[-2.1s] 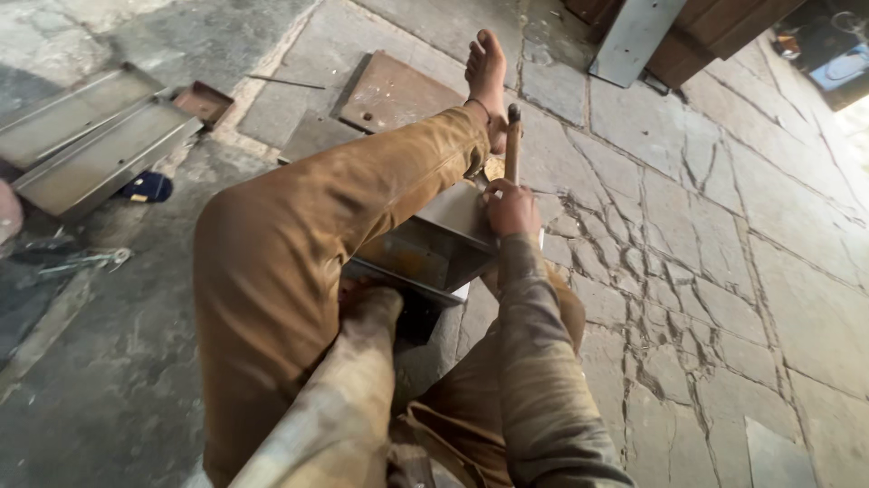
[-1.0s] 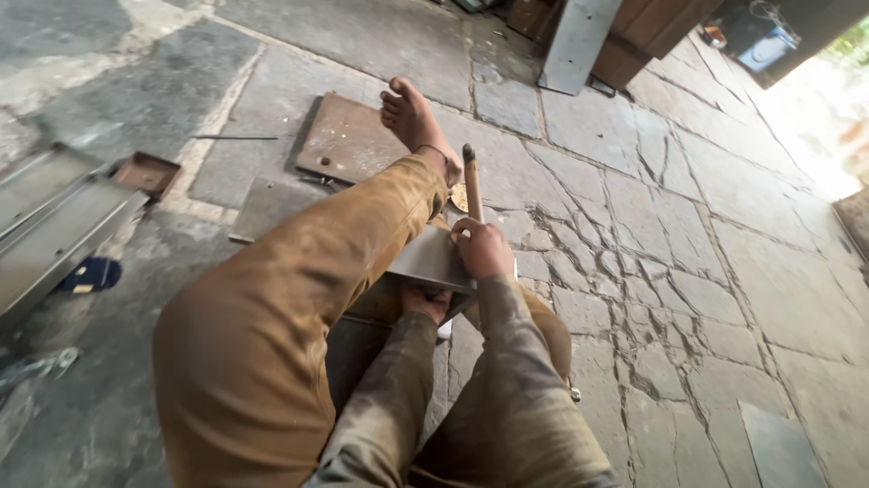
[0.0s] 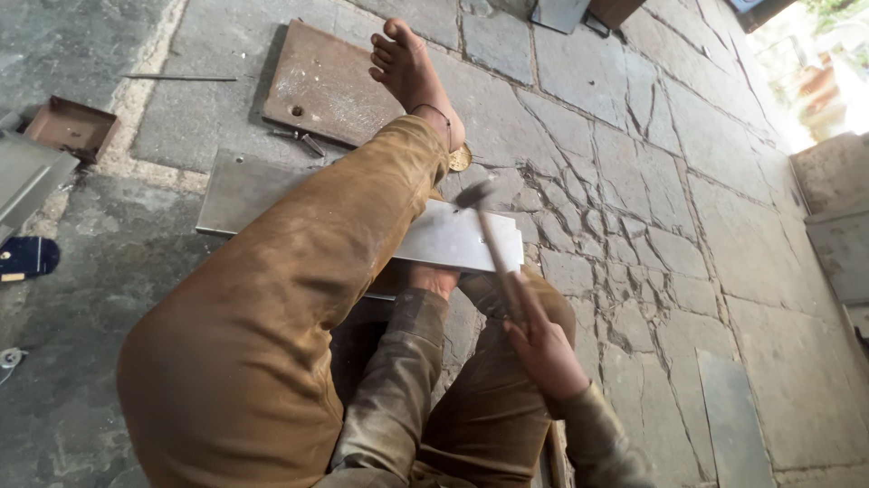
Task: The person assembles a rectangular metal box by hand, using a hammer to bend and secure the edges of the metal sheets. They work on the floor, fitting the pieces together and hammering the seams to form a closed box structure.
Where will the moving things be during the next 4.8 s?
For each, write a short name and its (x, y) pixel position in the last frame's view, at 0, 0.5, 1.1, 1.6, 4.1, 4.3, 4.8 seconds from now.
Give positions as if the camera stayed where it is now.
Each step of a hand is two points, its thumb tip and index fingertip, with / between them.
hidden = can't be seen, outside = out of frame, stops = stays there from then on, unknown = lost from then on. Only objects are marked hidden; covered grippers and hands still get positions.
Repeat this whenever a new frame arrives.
open sheet-metal box: (387, 255) (387, 255) (387, 255) (387, 255) (381, 257) (374, 243) (386, 239)
wooden-handled ball-peen hammer: (500, 264) (543, 260) (651, 208) (675, 189) hidden hidden hidden
left hand: (390, 41)/(391, 40) (388, 23)/(385, 46) (385, 26)/(413, 31) (394, 21)/(408, 37) outside (434, 208)/(418, 189) (392, 289)/(388, 286)
right hand: (513, 325)/(526, 273) (557, 329)/(563, 289) (639, 301)/(651, 266) (651, 310)/(639, 313) (421, 243)/(462, 210) (435, 233)/(450, 233) (460, 241)/(472, 240)

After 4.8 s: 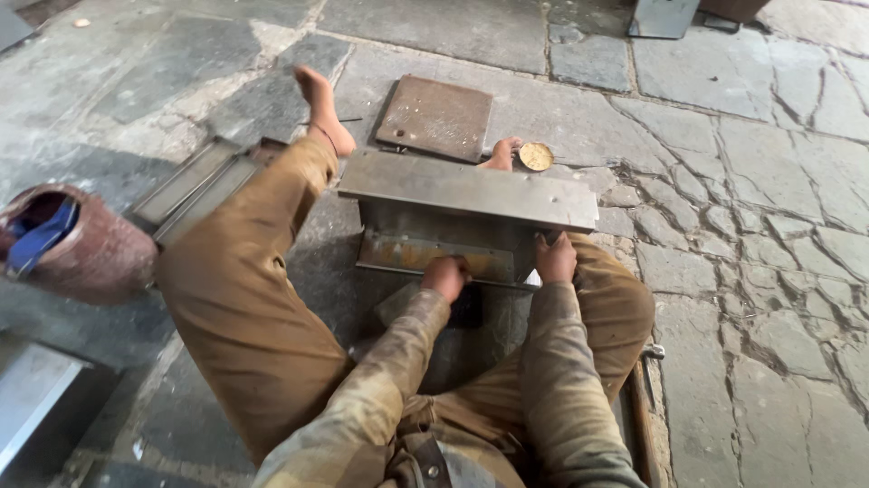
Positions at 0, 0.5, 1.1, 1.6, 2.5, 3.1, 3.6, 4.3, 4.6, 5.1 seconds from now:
open sheet-metal box: (462, 221) (471, 244) (472, 259) (475, 256) (466, 233) (431, 219) (422, 221) (410, 216) stops
wooden-handled ball-peen hammer: hidden hidden hidden hidden hidden hidden hidden (457, 142) (444, 154) (444, 150)
left hand: (471, 271)/(469, 270) (469, 224)/(476, 220) (487, 241)/(483, 221) (488, 243)/(482, 221) (452, 219)/(464, 219) (425, 175)/(434, 174) (424, 177)/(434, 179) (425, 207)/(437, 204) (434, 219)/(449, 216) (429, 322)/(423, 293)
right hand: (535, 226)/(549, 227) (554, 269)/(565, 279) (562, 283)/(560, 296) (562, 280)/(562, 293) (578, 293)/(582, 287) (584, 242)/(591, 214) unknown

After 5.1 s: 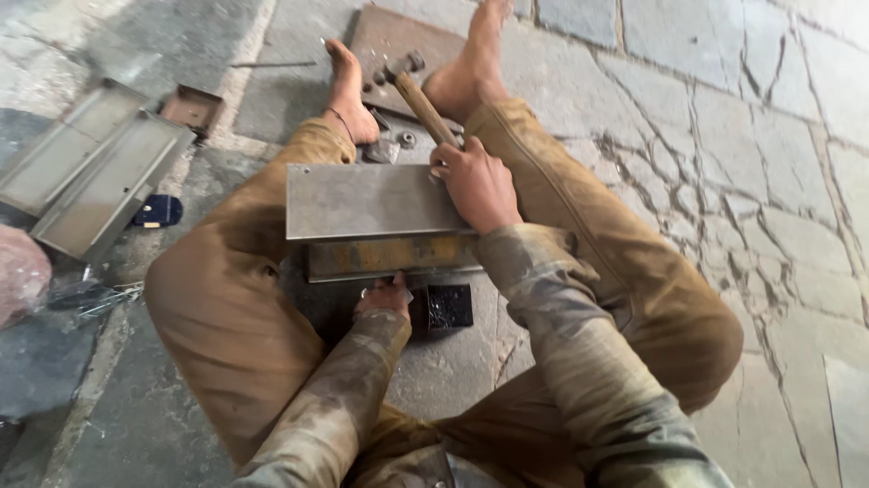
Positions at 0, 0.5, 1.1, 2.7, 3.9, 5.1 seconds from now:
wooden-handled ball-peen hammer: (437, 129) (439, 122) (545, 169) (661, 129) (779, 266) (531, 230)
left hand: (401, 306)/(394, 274) (412, 145)/(395, 135) (346, 28)/(337, 27) (343, 45)/(353, 37) (432, 193)/(448, 179) (433, 199)/(450, 184)
right hand: (435, 169)/(438, 163) (440, 169)/(444, 163) (529, 224)/(561, 167) (469, 126)/(485, 66) (434, 78)/(449, 7) (531, 272)/(549, 199)

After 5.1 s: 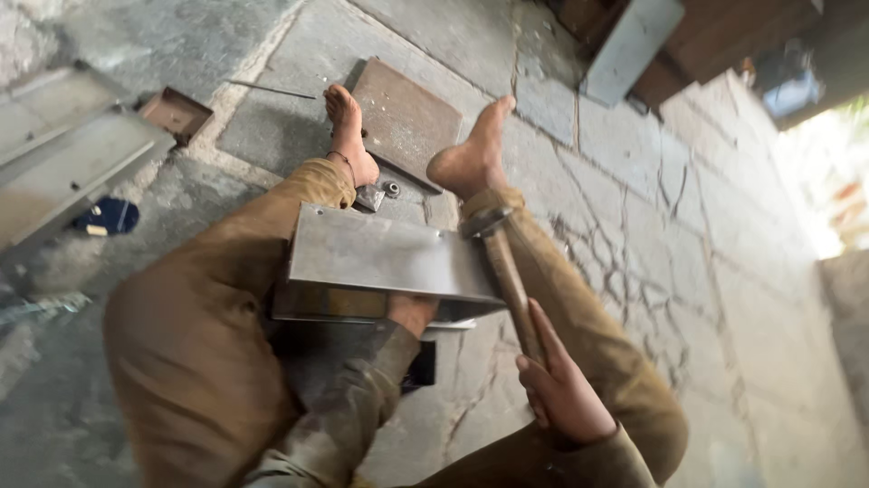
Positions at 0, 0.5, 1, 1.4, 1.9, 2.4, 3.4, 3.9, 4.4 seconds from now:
open sheet-metal box: (390, 266) (390, 266) (390, 266) (411, 271) (354, 135) (317, 189) (278, 249) (323, 248) (323, 248)
wooden-handled ball-peen hammer: (516, 305) (745, 457) (656, 469) (593, 477) (521, 486) stops
small black rivet box: (421, 365) (421, 365) (421, 365) (421, 365) (421, 365) (418, 376) (517, 355) (530, 348) (530, 348)
left hand: (405, 250)/(424, 239) (491, 381)/(485, 349) (511, 326)/(511, 319) (415, 281)/(454, 215) (322, 49)/outside (343, 223)/(337, 149) (267, 292)/(206, 300) (298, 309)/(267, 283) (82, 211)/(63, 201)
right hand: (511, 344)/(531, 278) (685, 457)/(748, 462) (505, 148)/(546, 101) (540, 182)/(573, 153) (555, 199)/(585, 176) (452, 281)/(458, 262) (515, 382)/(516, 378) (534, 400)/(540, 382) (479, 354)/(498, 329)

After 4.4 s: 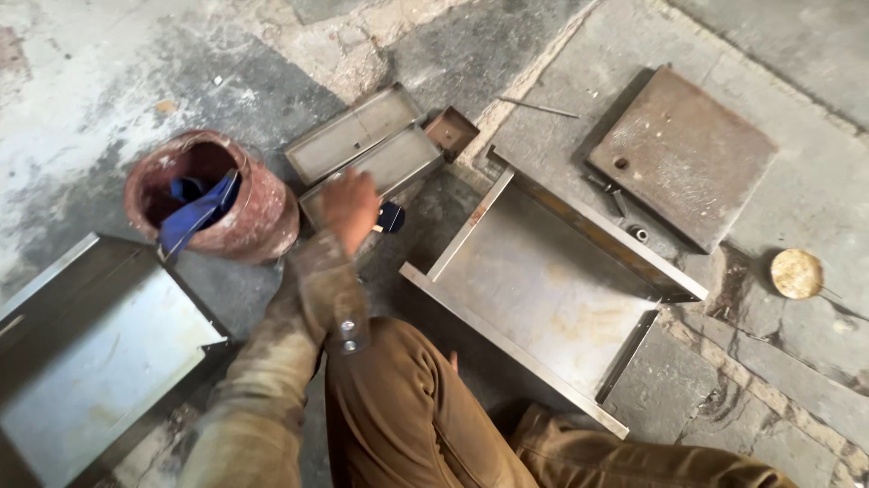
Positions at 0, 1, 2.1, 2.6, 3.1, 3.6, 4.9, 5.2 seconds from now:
open sheet-metal box: (550, 287) (550, 287) (646, 288) (606, 309) (665, 342) (671, 360) (789, 348) (803, 128)
flanged sheet-metal panel: (380, 174) (598, 272) outside (810, 367) (774, 298) (765, 276) outside outside
left hand: (377, 198)/(369, 189) (548, 252)/(556, 260) (628, 307)/(593, 260) (583, 131)/(591, 161) (611, 167)/(629, 156) (642, 236)/(628, 228) (685, 159)/(682, 171) (852, 209)/outside
right hand: (700, 465)/(745, 451) (665, 422)/(714, 391) outside outside (821, 261)/(814, 243) (838, 229)/(832, 225) outside outside

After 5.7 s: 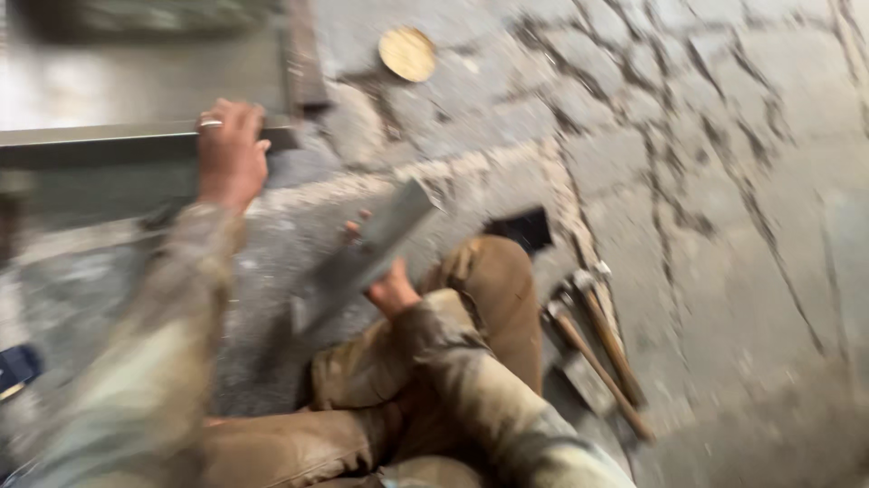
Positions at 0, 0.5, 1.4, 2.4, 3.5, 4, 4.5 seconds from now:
open sheet-metal box: (143, 75) (165, 157) hidden hidden hidden hidden hidden
wooden-handled ball-peen hammer: (597, 369) (559, 343) (467, 280) (298, 281) (283, 282) (293, 292) (300, 293)
flanged sheet-metal panel: (360, 258) (226, 238) (178, 282) (182, 295) stops
left hand: (274, 147)/(263, 116) (268, 285)/(242, 192) (256, 276)/(192, 214) (258, 286)/(196, 232) (257, 286)/(194, 234) (256, 284)/(186, 230) (255, 286)/(193, 235)
right hand: (382, 221)/(362, 210) (532, 226)/(530, 213) (512, 272)/(507, 231) (313, 293)/(324, 245) (300, 282)/(302, 234) (313, 299)/(319, 249) (315, 305)/(318, 257)

